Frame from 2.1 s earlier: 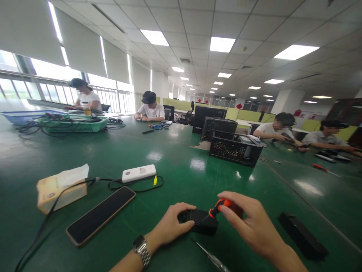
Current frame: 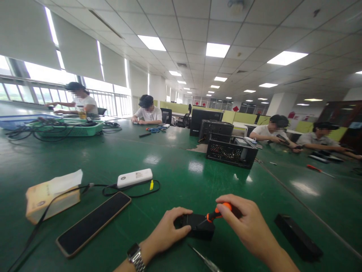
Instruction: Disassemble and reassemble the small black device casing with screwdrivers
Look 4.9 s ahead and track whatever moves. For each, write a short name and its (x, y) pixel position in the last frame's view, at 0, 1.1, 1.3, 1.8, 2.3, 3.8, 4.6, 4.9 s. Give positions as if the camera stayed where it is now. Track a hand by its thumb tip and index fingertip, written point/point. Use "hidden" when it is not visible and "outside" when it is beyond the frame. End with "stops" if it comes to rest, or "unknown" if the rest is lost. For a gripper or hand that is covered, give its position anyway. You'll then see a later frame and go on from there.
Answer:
orange-handled screwdriver: (213, 215) (213, 214) (213, 213) (212, 216) (214, 216) (214, 215) (207, 204) (207, 203)
right hand: (220, 205)/(216, 207) (221, 205)/(216, 201) (222, 204)/(215, 197) (221, 210)/(217, 206) (219, 209)/(216, 210) (224, 213)/(218, 203) (217, 215)/(215, 203) (217, 216)/(214, 202)

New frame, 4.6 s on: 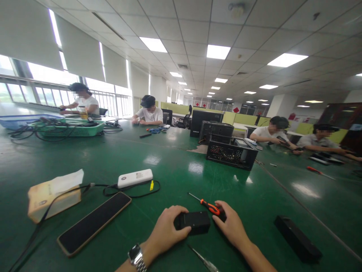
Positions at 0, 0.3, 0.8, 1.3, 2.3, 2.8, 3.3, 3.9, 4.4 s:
clear tester screwdriver: (208, 264) (208, 264) (208, 264) (196, 256) (200, 264) (224, 207) (232, 206) stops
left hand: (188, 230)/(189, 216) (188, 230)/(189, 216) (188, 230)/(189, 216) (187, 231)/(189, 216) (187, 230)/(189, 215) (187, 232)/(189, 217) (186, 223)/(186, 215) (185, 220)/(185, 208) (185, 222)/(186, 208)
right hand: (217, 217)/(215, 204) (217, 217)/(214, 203) (215, 213)/(219, 220) (195, 261)/(202, 262) (221, 271)/outside (228, 205)/(228, 211) (237, 203)/(237, 208) stops

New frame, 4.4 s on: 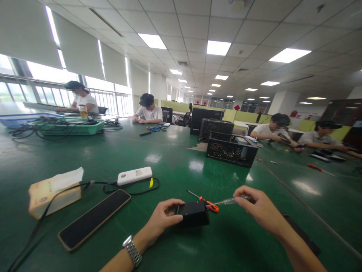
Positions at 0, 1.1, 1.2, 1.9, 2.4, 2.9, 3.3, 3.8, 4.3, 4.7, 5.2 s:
clear tester screwdriver: (229, 201) (225, 223) (227, 225) (225, 235) (228, 233) (233, 237) (232, 237) (232, 235) (223, 235) (224, 240) hidden
small black device casing: (192, 214) (194, 231) (194, 231) (195, 230) (196, 228) (197, 228) (197, 228) (197, 228) (200, 229) (203, 235) (204, 236)
left hand: (183, 218)/(185, 205) (186, 237)/(189, 220) (186, 239)/(189, 221) (189, 235)/(191, 219) (189, 233)/(191, 219) (190, 232)/(192, 218) (190, 233)/(192, 218) (190, 232)/(192, 217) (192, 235)/(194, 218) (195, 243)/(197, 223) (196, 245)/(198, 225)
right hand: (235, 198)/(235, 203) (230, 219)/(231, 225) (233, 221)/(234, 227) (230, 229)/(234, 241) (232, 236)/(236, 246) (239, 237)/(239, 245) (238, 235)/(237, 247) (239, 233)/(237, 243) (225, 236)/(225, 246) (226, 229)/(234, 249) (223, 228)/(223, 241)

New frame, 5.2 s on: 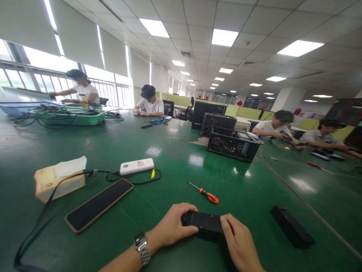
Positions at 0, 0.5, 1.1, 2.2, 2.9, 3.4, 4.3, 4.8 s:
small black device casing: (204, 225) (203, 225) (204, 227) (258, 204) (259, 204) (259, 204) (260, 205) (262, 206)
left hand: (196, 232)/(198, 215) (197, 232)/(199, 217) (199, 233)/(203, 216) (191, 216)/(194, 207) (190, 217)/(194, 209) (190, 217)/(194, 211) (191, 218)/(194, 214) (191, 218)/(194, 214)
right hand: (222, 219)/(221, 230) (220, 218)/(224, 234) (227, 219)/(225, 214) (257, 200)/(257, 196) (259, 199)/(259, 195) (258, 203)/(260, 196) (258, 205)/(258, 196) (257, 206)/(260, 197)

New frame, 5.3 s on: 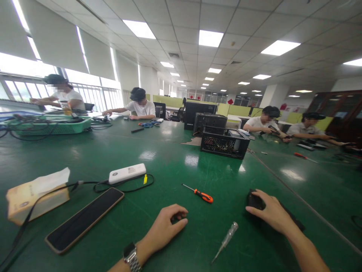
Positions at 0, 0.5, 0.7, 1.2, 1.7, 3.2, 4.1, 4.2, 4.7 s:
orange-handled screwdriver: (200, 194) (200, 194) (200, 194) (200, 194) (200, 194) (200, 194) (219, 191) (217, 193) (214, 194)
small black device casing: (293, 219) (293, 219) (293, 219) (293, 219) (293, 219) (195, 224) (191, 224) stops
left hand: (186, 220)/(189, 216) (186, 220)/(189, 217) (186, 221)/(189, 218) (186, 221)/(189, 217) (186, 222)/(188, 218) (194, 236)/(193, 216) (187, 230)/(188, 217) stops
right hand: (249, 206)/(252, 193) (252, 205)/(255, 192) (253, 208)/(255, 194) (253, 208)/(252, 194) (253, 212)/(253, 197) (212, 207)/(209, 194) (227, 176)/(224, 181) (223, 178)/(221, 183) (220, 182)/(218, 186)

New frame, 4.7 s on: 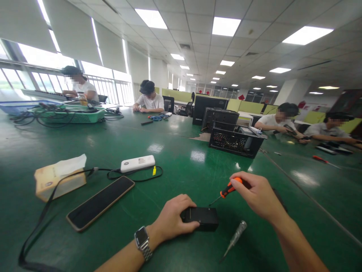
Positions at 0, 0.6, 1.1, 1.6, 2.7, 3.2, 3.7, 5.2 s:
orange-handled screwdriver: (226, 192) (226, 193) (223, 200) (220, 201) (225, 207) stops
clear tester screwdriver: (236, 237) (236, 237) (236, 237) (236, 237) (236, 237) (231, 223) (232, 222) (221, 230)
small black device casing: (201, 218) (200, 218) (201, 219) (201, 218) (200, 214) (196, 208) stops
left hand: (196, 225)/(197, 212) (196, 225)/(198, 211) (197, 224)/(198, 211) (197, 225)/(197, 211) (193, 220)/(193, 209) (191, 213)/(189, 205) stops
right hand: (233, 180)/(230, 183) (230, 180)/(233, 189) (232, 189)/(227, 187) (229, 191)/(224, 188) (236, 224)/(233, 214) (244, 234)/(245, 240) (243, 231)/(248, 239) (230, 232)/(234, 241)

